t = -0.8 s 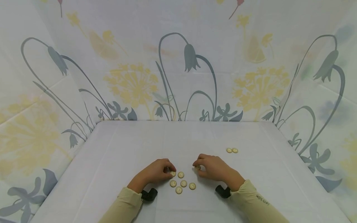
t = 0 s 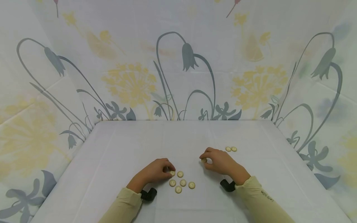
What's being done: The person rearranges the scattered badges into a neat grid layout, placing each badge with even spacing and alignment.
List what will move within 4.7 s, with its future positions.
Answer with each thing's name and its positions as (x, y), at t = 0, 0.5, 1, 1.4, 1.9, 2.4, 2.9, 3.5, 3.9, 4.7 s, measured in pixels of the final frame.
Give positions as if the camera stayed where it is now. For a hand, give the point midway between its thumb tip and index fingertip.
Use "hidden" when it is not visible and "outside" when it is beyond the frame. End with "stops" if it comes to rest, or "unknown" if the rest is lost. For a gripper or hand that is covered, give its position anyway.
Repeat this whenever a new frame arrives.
round cream badge: (204, 160) (208, 157) (212, 155) (214, 154) (216, 152) (219, 150) (221, 150) stops
right hand: (204, 161) (208, 158) (212, 156) (214, 154) (216, 152) (219, 151) (221, 150) stops

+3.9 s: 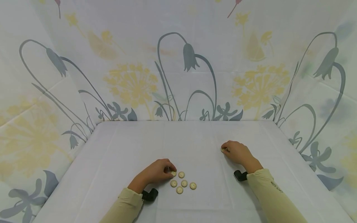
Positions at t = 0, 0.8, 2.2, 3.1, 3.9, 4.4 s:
right hand: (223, 149) (223, 150) (219, 154) (208, 162) (201, 168) (198, 173)

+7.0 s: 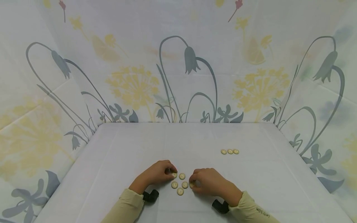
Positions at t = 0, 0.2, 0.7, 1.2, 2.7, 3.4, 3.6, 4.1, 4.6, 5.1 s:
round cream badge: (192, 185) (192, 183) (196, 175) (200, 171) (213, 162) (217, 159) (218, 158) (222, 157) (225, 157) (226, 157)
right hand: (193, 186) (193, 183) (197, 175) (201, 170) (213, 162) (217, 159) (219, 158) (222, 156) (225, 157) (226, 158)

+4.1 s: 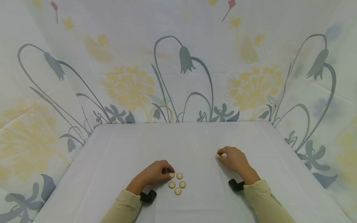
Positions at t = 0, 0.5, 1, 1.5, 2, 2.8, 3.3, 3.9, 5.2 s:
right hand: (218, 155) (221, 155) (223, 157) (223, 157) (222, 155) (215, 157) (209, 160) (202, 166) (189, 178)

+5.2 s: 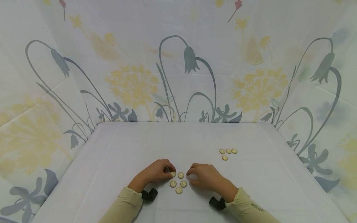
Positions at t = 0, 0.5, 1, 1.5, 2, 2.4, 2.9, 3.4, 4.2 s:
round cream badge: (184, 184) (184, 184) (183, 184) (184, 183) (186, 181) (190, 180) (195, 177) (202, 172) (213, 164)
right hand: (190, 178) (187, 182) (185, 185) (185, 183) (188, 181) (191, 179) (196, 176) (203, 172) (214, 165)

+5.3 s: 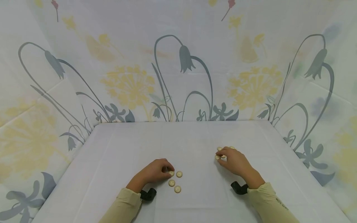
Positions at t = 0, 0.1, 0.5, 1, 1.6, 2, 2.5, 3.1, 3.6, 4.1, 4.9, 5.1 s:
round cream badge: (218, 157) (218, 157) (222, 154) (225, 153) (228, 154) stops
right hand: (218, 158) (219, 157) (222, 154) (225, 153) (228, 153) (230, 154) (230, 155) (228, 154) (222, 155) (209, 159) (195, 165) (192, 166)

